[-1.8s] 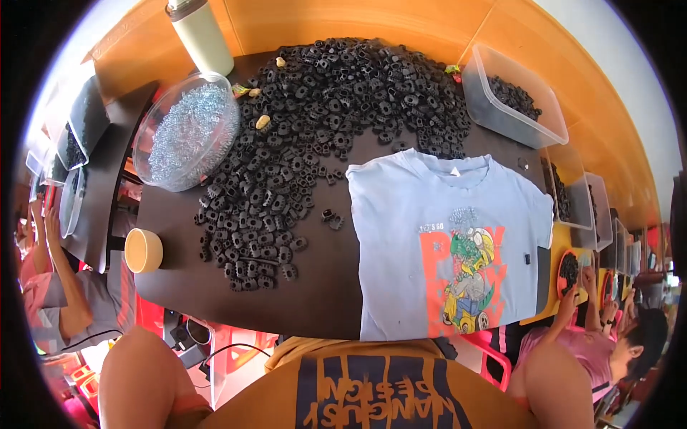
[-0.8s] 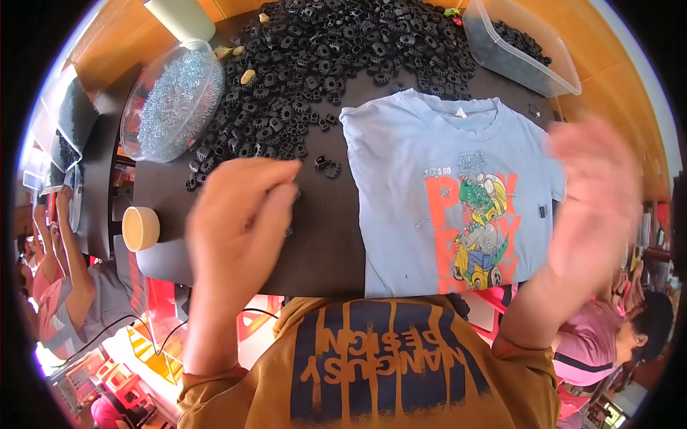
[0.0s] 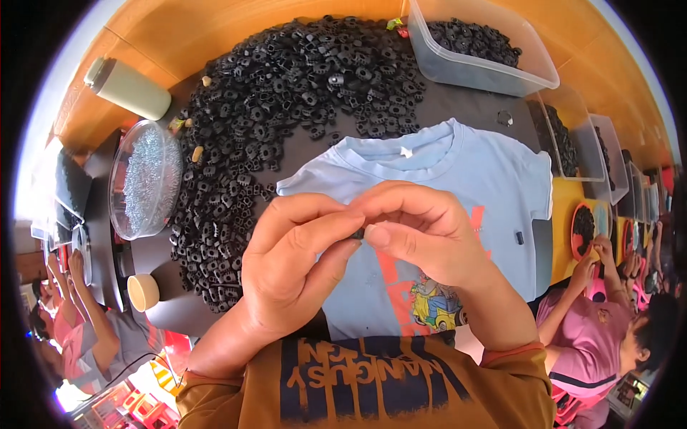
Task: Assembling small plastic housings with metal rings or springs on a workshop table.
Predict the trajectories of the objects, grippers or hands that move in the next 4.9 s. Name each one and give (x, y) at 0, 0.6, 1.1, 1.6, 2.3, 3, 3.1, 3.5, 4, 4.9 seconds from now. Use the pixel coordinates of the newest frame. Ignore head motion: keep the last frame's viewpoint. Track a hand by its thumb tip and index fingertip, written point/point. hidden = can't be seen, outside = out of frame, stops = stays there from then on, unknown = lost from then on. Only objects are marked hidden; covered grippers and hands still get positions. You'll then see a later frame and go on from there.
black plastic cord-lock housing: (357, 233) (458, 117) (451, 123) (428, 136) (396, 193) (386, 207) (387, 205) (391, 197) (396, 188) (381, 206)
small metal coil spring: hidden hidden hidden (404, 218) (380, 202) (379, 206) (381, 203) (387, 195) (394, 186) (379, 205)
left hand: (345, 243)/(358, 218) (365, 241)/(379, 223) (398, 239)/(407, 227) (394, 228)/(406, 214) (368, 183)/(376, 164) (365, 185)/(369, 167) (373, 199)/(382, 172) (407, 219)/(395, 168) (312, 206)/(299, 196) (326, 230)/(328, 222)
right hand: (374, 233)/(354, 212) (477, 115)/(449, 123) (470, 118)/(451, 122) (443, 130)/(428, 134) (411, 194)/(401, 188) (393, 215)/(390, 208) (387, 213)/(385, 206) (401, 206)/(391, 190) (400, 198)/(395, 183) (391, 214)/(384, 198)

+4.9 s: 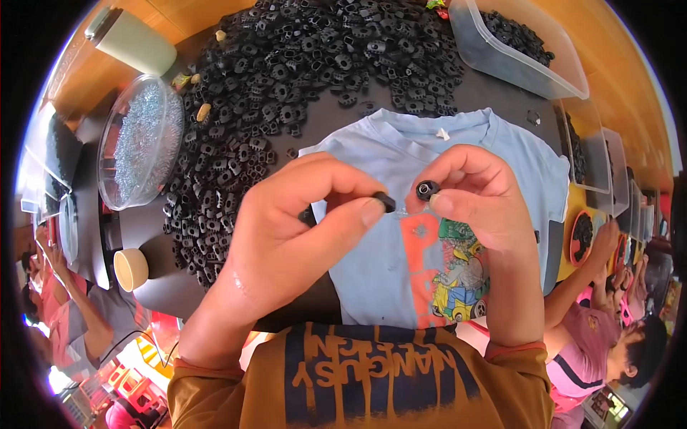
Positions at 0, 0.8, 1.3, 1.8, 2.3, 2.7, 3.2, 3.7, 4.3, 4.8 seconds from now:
black plastic cord-lock housing: (427, 190) (413, 205) (407, 200) (407, 206) (413, 196) (491, 96) (540, 24) hidden hidden hidden
small black plastic plunger: (384, 202) (399, 199) (395, 196) (398, 204) hidden hidden hidden hidden hidden hidden
left hand: (367, 211)/(368, 201) (386, 203)/(388, 198) (379, 198)/(384, 190) (386, 218)/(392, 182) (388, 210)/(399, 179) (401, 213)/(403, 179) (427, 281)/(443, 262) (429, 327)/(436, 314) (413, 319)/(429, 314) (336, 153)/(346, 129)
right hand: (437, 200)/(430, 181) (419, 217)/(415, 202) (411, 209)/(413, 197) (413, 219)/(411, 207) (414, 209)/(412, 195) (419, 197)/(416, 192) (552, 24)/(531, 36) (292, 173)/(304, 154) (311, 142)/(321, 139) (362, 157)/(352, 165)

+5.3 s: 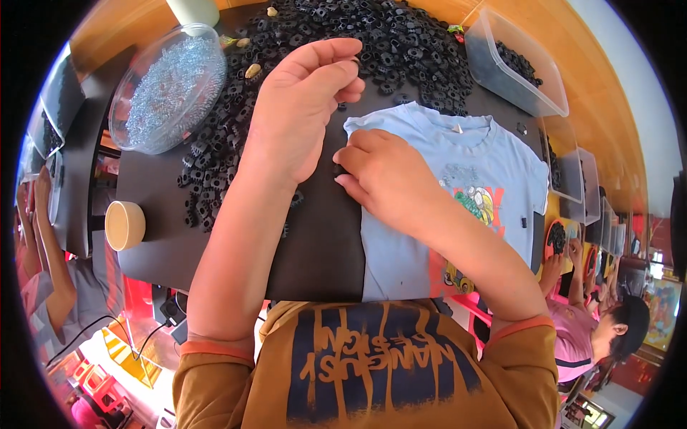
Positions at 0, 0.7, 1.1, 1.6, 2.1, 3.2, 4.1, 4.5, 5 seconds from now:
black plastic cord-lock housing: (339, 169) (489, 123) (475, 120) hidden hidden (461, 157) (470, 165) (474, 147) (460, 162)
small metal coil spring: hidden hidden hidden (441, 172) (450, 157) (441, 157) (455, 159) (455, 163) (456, 165)
small black plastic plunger: (355, 61) hidden hidden (422, 157) (429, 146) (410, 145) (424, 147) (422, 153) (423, 159)
left hand: (346, 64)/(354, 50) (415, 154)/(430, 156) (427, 210)/(437, 200) (437, 172)/(436, 166) (447, 158)/(445, 151) (435, 154)/(430, 155) (446, 158)/(448, 150) (447, 166)/(450, 153) (445, 169)/(449, 158)
right hand: (346, 180)/(342, 163) (497, 118)/(483, 117) (476, 125)/(468, 118) (464, 154)/(453, 147) (460, 165)/(446, 168) (452, 167)/(445, 163) (456, 182)/(464, 155) (483, 150)/(457, 143) (463, 181)/(446, 152)

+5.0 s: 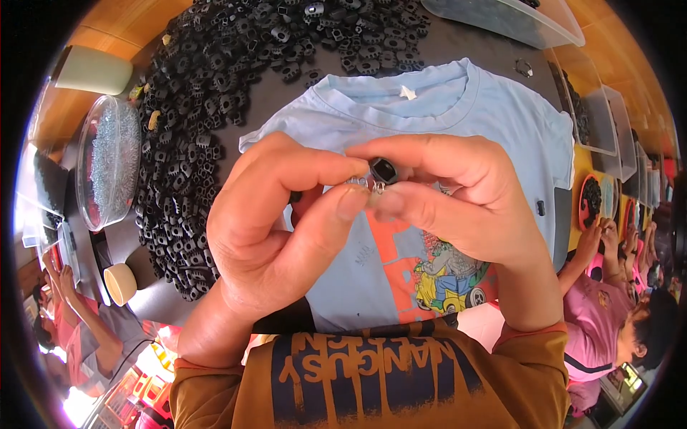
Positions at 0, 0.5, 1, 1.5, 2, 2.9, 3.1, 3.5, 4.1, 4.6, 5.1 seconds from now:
black plastic cord-lock housing: (383, 171) (378, 175) (377, 185) (382, 196) (392, 191) (373, 171) (373, 172) (379, 177) (382, 176) (377, 175) hidden
small metal coil spring: (367, 183) (358, 172) (369, 186) (378, 188) (388, 191) (369, 170) (368, 171) (375, 175) hidden hidden hidden
small black plastic plunger: (295, 196) hidden hidden hidden (306, 160) (344, 156) (340, 159) (354, 165) (367, 174) (368, 172) hidden
left hand: (348, 194)/(350, 176) (344, 179)/(346, 163) (339, 192)/(357, 173) (332, 205)/(367, 175) (308, 177)/(343, 110) (335, 165)/(355, 114) (331, 173)/(345, 136) (333, 180)/(352, 149) (349, 183)/(361, 158) (350, 188)/(365, 154) (387, 196)/(386, 141)
right hand: (395, 201)/(360, 156) (383, 203)/(364, 154) (390, 213)/(369, 176) (396, 216)/(378, 191) (408, 213)/(377, 184) (390, 194)/(363, 167) (388, 194)/(363, 168) (391, 203)/(371, 172) (387, 196)/(375, 177) (389, 193)/(377, 179) (403, 187)/(385, 172)

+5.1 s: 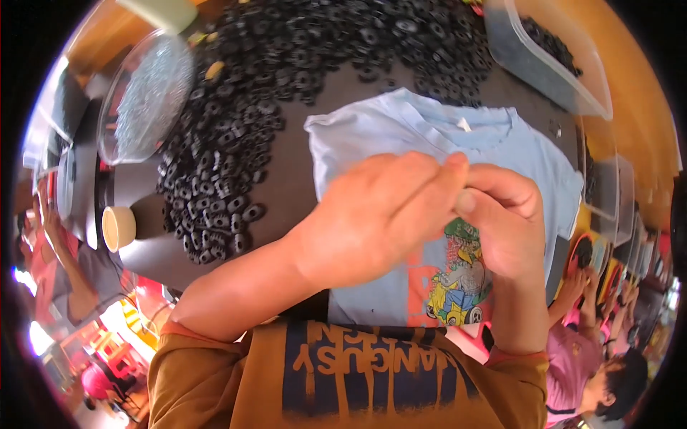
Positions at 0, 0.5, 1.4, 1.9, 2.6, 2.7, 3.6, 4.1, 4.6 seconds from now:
black plastic cord-lock housing: hidden hidden (466, 329) (521, 161) hidden hidden hidden hidden hidden
left hand: (435, 207)/(461, 162) (442, 204)/(449, 154) (442, 313)/(492, 305) (449, 251)/(493, 201) (435, 305)/(452, 292) (434, 308)/(446, 295) (398, 186)/(415, 152) (361, 105)/(364, 88) (371, 94)/(373, 79)
right hand: (457, 202)/(444, 186) (469, 180)/(451, 168) (476, 339)/(458, 297) (544, 172)/(521, 160) (384, 76)/(391, 54) (373, 81)/(377, 48) (460, 109)/(450, 98) (452, 116)/(444, 108) (460, 118)/(455, 108)

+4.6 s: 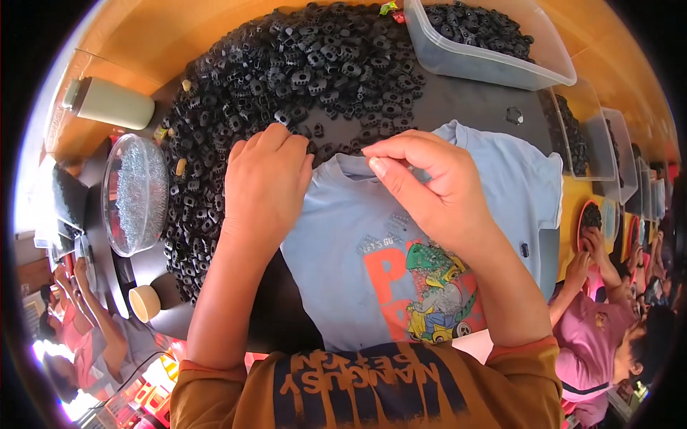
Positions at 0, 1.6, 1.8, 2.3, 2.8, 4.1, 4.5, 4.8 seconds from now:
black plastic cord-lock housing: hidden (398, 142) (401, 188) (383, 221) (405, 219) (402, 219) (400, 213) (405, 212)
small metal coil spring: hidden (386, 235) (351, 219) (350, 213) (364, 227) (353, 234) (354, 225) (358, 233)
small metal coil spring: hidden hidden (361, 227) (357, 218) (375, 225) (369, 228) (370, 219) (367, 214)
left hand: (305, 159)/(303, 144) (375, 243)/(381, 235) (339, 220)/(346, 212) (338, 218)/(341, 192) (351, 230)/(354, 223) (351, 242)/(348, 224) (343, 230)/(348, 220) (342, 225)/(354, 240)
right hand: (380, 167)/(374, 156) (415, 142)/(399, 131) (402, 171)/(384, 167) (371, 228)/(373, 221) (392, 230)/(398, 223) (384, 243)/(385, 229) (385, 240)/(380, 223) (386, 219)/(380, 207)

